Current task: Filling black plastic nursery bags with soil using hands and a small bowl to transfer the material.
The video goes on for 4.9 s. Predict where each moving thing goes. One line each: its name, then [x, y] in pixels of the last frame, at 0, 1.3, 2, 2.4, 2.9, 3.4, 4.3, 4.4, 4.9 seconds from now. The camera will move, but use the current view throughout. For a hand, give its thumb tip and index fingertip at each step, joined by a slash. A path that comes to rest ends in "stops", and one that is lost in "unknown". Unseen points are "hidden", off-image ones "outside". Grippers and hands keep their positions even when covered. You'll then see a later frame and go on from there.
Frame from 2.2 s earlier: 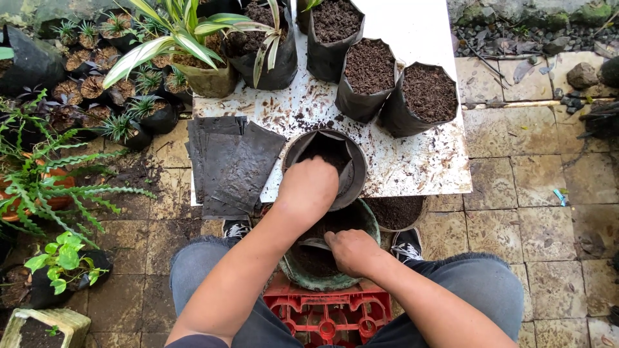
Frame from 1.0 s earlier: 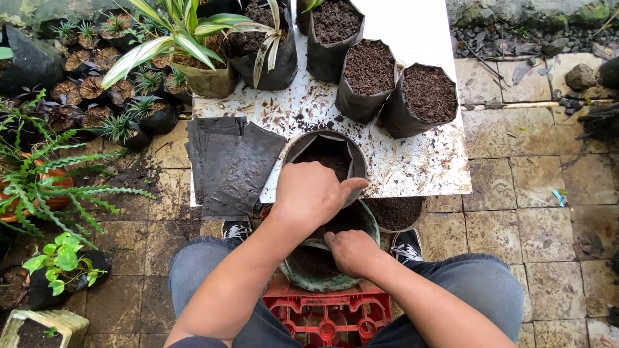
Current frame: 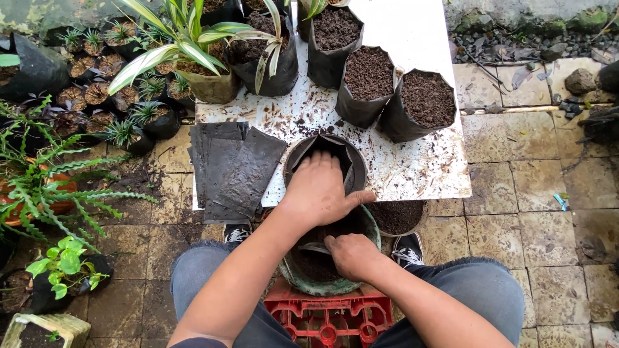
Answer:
small shallow dark bowl: [316, 251] [329, 238] [324, 233] [323, 228] [336, 226] [345, 241] [354, 241] stops
left hand: [378, 195]/[331, 162] [345, 200]/[343, 185] [303, 264]/[295, 270] [316, 262]/[300, 237] [320, 258]/[303, 241] [327, 251]/[317, 236] [325, 239]/[315, 229] [326, 240]/[316, 230] [326, 242]/[323, 234]
right hand: [337, 245]/[331, 240] [342, 235]/[346, 237] [343, 244]/[341, 238] [339, 243]/[336, 239] [348, 237]/[347, 233] [355, 248]/[356, 242] [372, 241]/[371, 236] stops

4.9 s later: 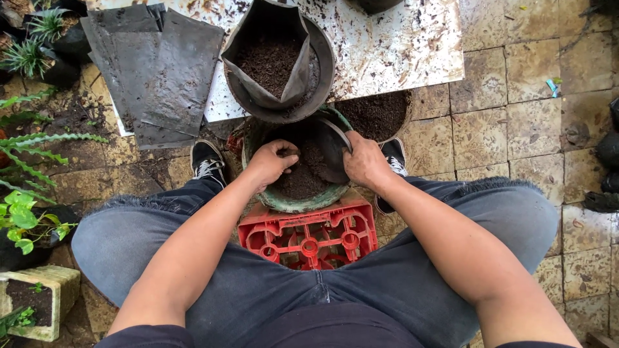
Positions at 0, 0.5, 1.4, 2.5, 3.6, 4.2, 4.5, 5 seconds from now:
small shallow dark bowl: [328, 151] [329, 151] [345, 157] [306, 150] [340, 152] [352, 151] [355, 156] [393, 52]
left hand: [298, 157]/[295, 149] [297, 156]/[297, 151] [367, 103]/[357, 114] [291, 181]/[275, 165] [293, 183]/[292, 171] [284, 152]/[290, 156] [292, 162]/[294, 159] [239, 41]/[233, 59]
right hand: [347, 148]/[346, 142] [347, 150]/[345, 143] [338, 163]/[337, 157] [324, 170]/[322, 159] [356, 156]/[361, 143] [367, 155]/[374, 144] [368, 162]/[375, 148] [426, 69]/[424, 39]

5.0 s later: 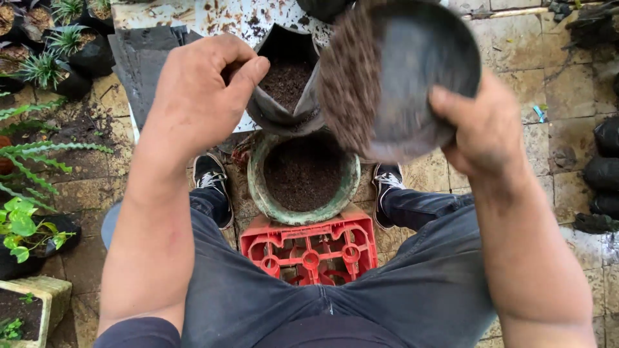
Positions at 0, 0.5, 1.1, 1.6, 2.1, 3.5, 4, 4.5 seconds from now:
small shallow dark bowl: [399, 79] [343, 33] [319, 46] [323, 52] [321, 56] [368, 58] [300, 179] [295, 178]
open black plastic nursery bag: [287, 77] [273, 86] [277, 86] [279, 88] [281, 90] [284, 71] [286, 65] [279, 71]
left hand: [264, 65]/[257, 81] [263, 50]/[252, 52] [263, 29]/[234, 50] unknown
right hand: [429, 95]/[426, 69] [378, 25]/[373, 3] [350, 43]/[345, 16] [352, 41]/[357, 30] [355, 29]/[354, 46] [400, 54]/[433, 13] [325, 179]/[313, 173] [307, 174]/[315, 185]

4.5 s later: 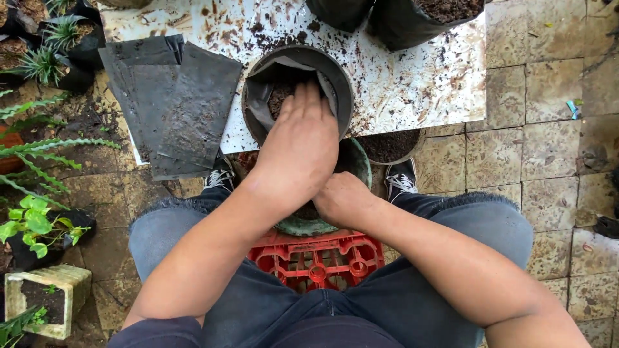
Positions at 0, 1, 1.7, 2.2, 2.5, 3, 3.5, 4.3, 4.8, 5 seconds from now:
left hand: [336, 138]/[321, 99] [258, 74]/[247, 92] [327, 148]/[308, 130] [349, 160]/[313, 90] [339, 153]/[299, 79] [334, 151]/[303, 84] [334, 153]/[296, 90] [321, 149]/[292, 94] [299, 149]/[296, 154] [310, 124]/[310, 120]
right hand: [317, 192]/[325, 202] [327, 193]/[320, 192] [324, 194]/[312, 185] [326, 196]/[322, 197] [325, 196]/[325, 201] [326, 196]/[314, 187] [328, 196]/[327, 200] [325, 195]/[314, 184] [312, 187]/[320, 195] [313, 188]/[320, 194]

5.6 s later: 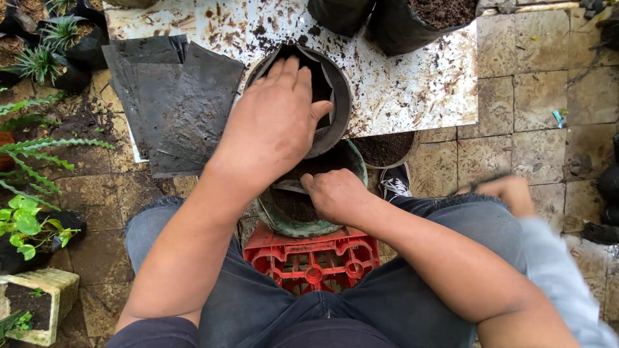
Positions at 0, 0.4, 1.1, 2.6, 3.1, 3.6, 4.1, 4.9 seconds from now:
small shallow dark bowl: [293, 189] [325, 164] [307, 167] [343, 175] [348, 177] [383, 198] [400, 77] [350, 74]
open black plastic nursery bag: [297, 85] [291, 96] [291, 96] [291, 96] [291, 96] [291, 96] [291, 96] [285, 101]
left hand: [328, 106]/[306, 75] [288, 185]/[309, 184] [295, 199]/[278, 172] [305, 190]/[297, 205] [304, 191]/[298, 185] [302, 215]/[305, 216] [278, 112]/[255, 128] [264, 49]/[243, 67]
right hand: [323, 193]/[318, 190] [332, 171]/[327, 170] [326, 184]/[324, 173] [363, 175]/[364, 166] [368, 177]/[371, 168] [399, 201]/[403, 177] [441, 84]/[439, 42] [389, 61]/[414, 41]

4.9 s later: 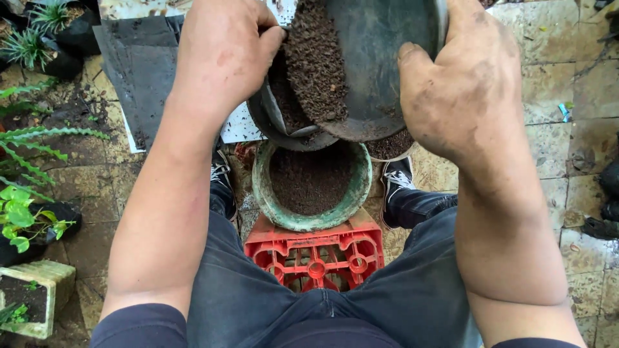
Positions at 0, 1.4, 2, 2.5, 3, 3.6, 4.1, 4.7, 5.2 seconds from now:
small shallow dark bowl: [366, 58] [355, 68] [361, 65] [358, 59] [378, 166] [299, 184] [300, 183] [302, 181] [297, 179]
open black plastic nursery bag: [292, 87] hidden hidden [300, 82] [303, 86] [304, 73] stops
right hand: [410, 42]/[437, 21] [399, 69]/[386, 40] [403, 65]/[394, 28] [401, 82]/[393, 33] [432, 177]/[411, 152] [326, 178]/[325, 182] [326, 179]/[327, 187] [315, 172]/[320, 177] [324, 179]/[318, 175]

